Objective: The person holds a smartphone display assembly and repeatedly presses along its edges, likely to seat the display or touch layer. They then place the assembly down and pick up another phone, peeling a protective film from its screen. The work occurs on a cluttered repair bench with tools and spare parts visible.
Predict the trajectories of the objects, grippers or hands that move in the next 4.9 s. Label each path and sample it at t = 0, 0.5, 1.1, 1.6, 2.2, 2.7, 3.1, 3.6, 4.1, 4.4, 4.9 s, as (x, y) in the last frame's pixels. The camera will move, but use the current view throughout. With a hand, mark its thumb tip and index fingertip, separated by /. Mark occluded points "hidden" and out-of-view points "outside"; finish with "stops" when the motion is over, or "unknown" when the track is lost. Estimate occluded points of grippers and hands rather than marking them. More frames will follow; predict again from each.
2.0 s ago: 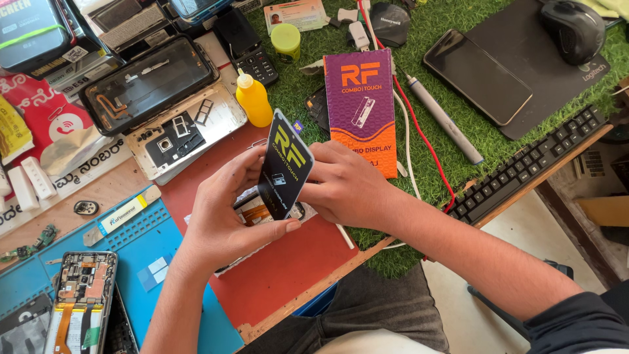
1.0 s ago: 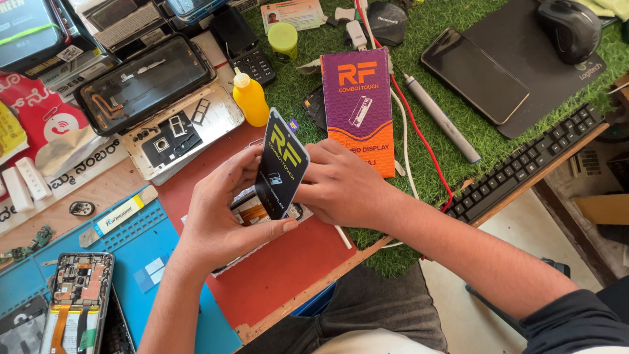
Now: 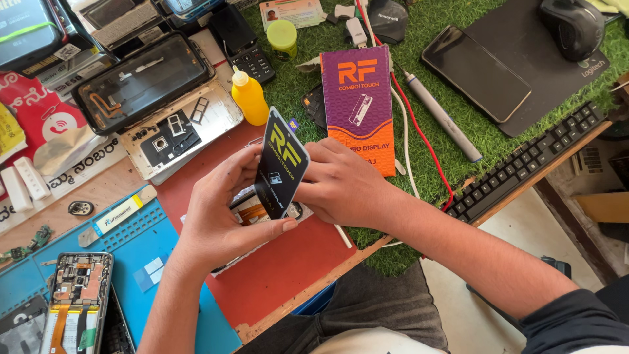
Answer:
black RF-branded phone display assembly: (281, 162) (279, 162) (276, 164) (278, 162) (275, 163) (270, 165) stops

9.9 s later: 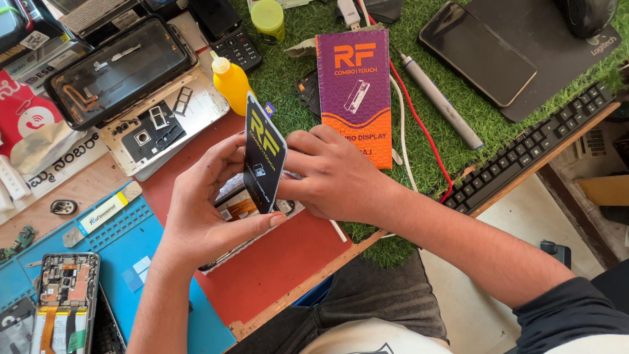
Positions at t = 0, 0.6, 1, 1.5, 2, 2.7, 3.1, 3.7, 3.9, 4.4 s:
right hand: (295, 195)/(275, 185) (294, 191)/(278, 184) (293, 189)/(282, 184) (288, 195)/(283, 191) (294, 196)/(275, 187) (294, 189)/(277, 183) (291, 193)/(286, 189) (295, 191)/(288, 182) (293, 212)/(279, 186) (298, 216)/(271, 184)

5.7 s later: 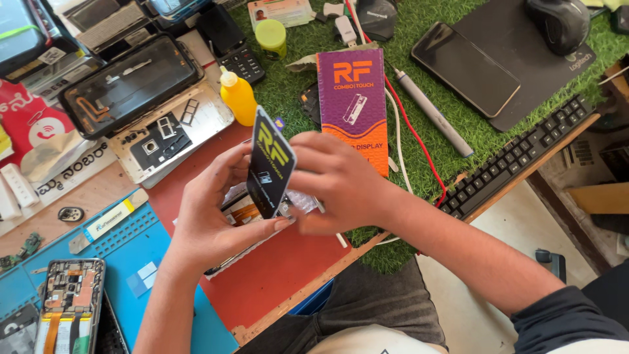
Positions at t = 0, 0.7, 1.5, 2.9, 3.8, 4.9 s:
black RF-branded phone display assembly: (270, 163) (279, 164) (269, 169) (270, 166) (269, 173) (285, 174)
left hand: (282, 224)/(257, 147) (287, 226)/(258, 148) (278, 231)/(247, 151) (276, 224)/(246, 148) (273, 224)/(241, 155) (260, 223)/(234, 150)
right hand: (295, 208)/(279, 181) (276, 299)/(255, 264) (261, 294)/(233, 262) (275, 256)/(274, 234) (277, 234)/(284, 208) (297, 198)/(309, 176)

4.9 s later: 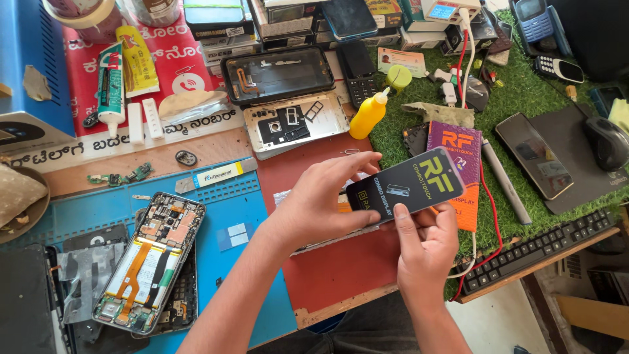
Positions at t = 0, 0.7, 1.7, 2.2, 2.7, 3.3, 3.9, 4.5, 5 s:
left hand: (376, 220)/(381, 153) (351, 179)/(365, 144) (322, 249)/(320, 191) (320, 246)/(319, 191) (312, 247)/(319, 190) (320, 244)/(321, 188) (318, 244)/(318, 207) (317, 245)/(316, 213) (317, 245)/(315, 218)
right hand: (400, 211)/(415, 196) (400, 209)/(439, 187) (419, 203)/(456, 177) (427, 195)/(447, 176) (427, 194)/(442, 176) (427, 195)/(443, 178) stops

